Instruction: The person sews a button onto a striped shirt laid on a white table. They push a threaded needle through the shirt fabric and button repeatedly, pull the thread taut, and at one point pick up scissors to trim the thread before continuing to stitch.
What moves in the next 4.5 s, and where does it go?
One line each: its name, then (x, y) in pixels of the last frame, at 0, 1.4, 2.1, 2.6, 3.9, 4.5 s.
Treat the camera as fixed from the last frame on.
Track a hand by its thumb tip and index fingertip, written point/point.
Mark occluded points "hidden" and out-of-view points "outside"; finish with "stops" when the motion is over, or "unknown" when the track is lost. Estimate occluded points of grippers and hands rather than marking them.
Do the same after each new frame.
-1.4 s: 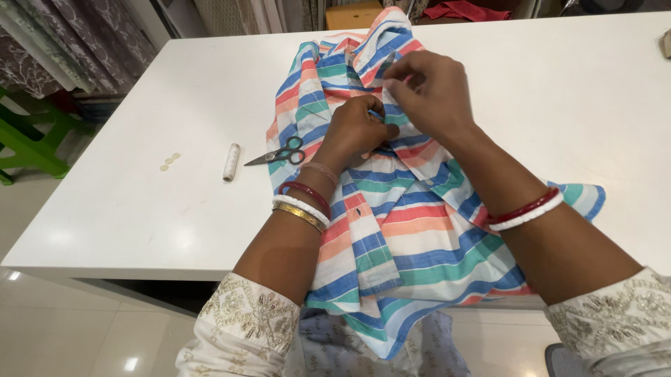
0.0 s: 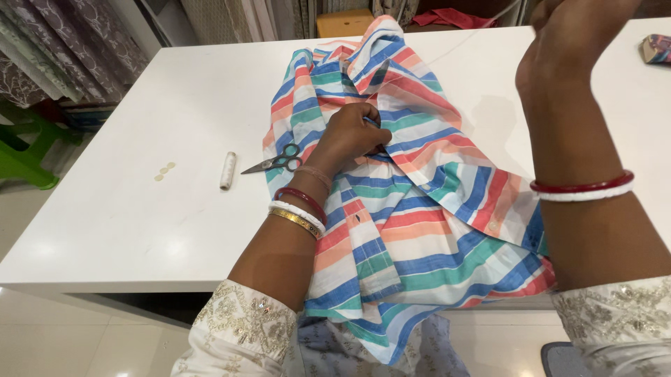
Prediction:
left hand: (387, 139)/(380, 129) (383, 138)/(377, 119) (382, 138)/(375, 124) (380, 138)/(374, 125) (384, 141)/(399, 91) (382, 136)/(390, 110)
right hand: outside (411, 141)/(406, 135) (407, 140)/(400, 136) (402, 138)/(398, 134) (408, 130)/(403, 124) (400, 131)/(395, 122)

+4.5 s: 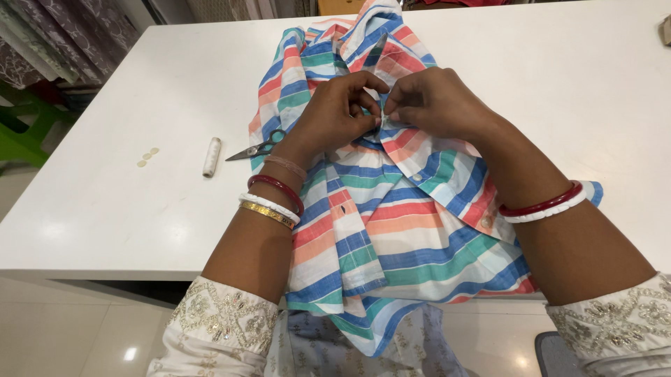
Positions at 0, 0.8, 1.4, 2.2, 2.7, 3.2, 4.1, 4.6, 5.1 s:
needle with white thread: (385, 114) (380, 109) (375, 107) (369, 103) (384, 103) (439, 66) (551, 46) (378, 120) (399, 115)
left hand: (376, 123)/(385, 95) (370, 129)/(382, 97) (336, 117)/(350, 70) (341, 96)/(363, 79) (365, 133)/(378, 114) (371, 131)/(373, 120) (372, 128)/(374, 121) (375, 124)/(377, 116) (386, 124)/(383, 115)
right hand: (397, 118)/(392, 108) (388, 114)/(386, 104) (379, 130)/(364, 105) (374, 108)/(377, 103) (403, 90)/(403, 97) (442, 32)/(451, 52) outside/(625, 14) (389, 137)/(386, 112) (402, 119)/(401, 119)

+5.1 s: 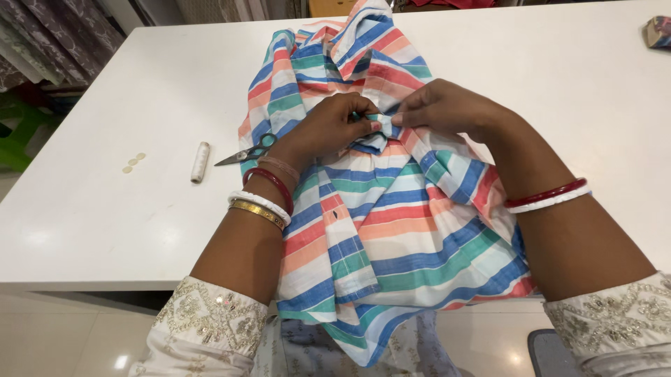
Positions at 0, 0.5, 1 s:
needle with white thread: (392, 118) (400, 104) (420, 163)
right hand: (395, 123)/(394, 123) (402, 99)/(400, 108) (428, 164)/(427, 170)

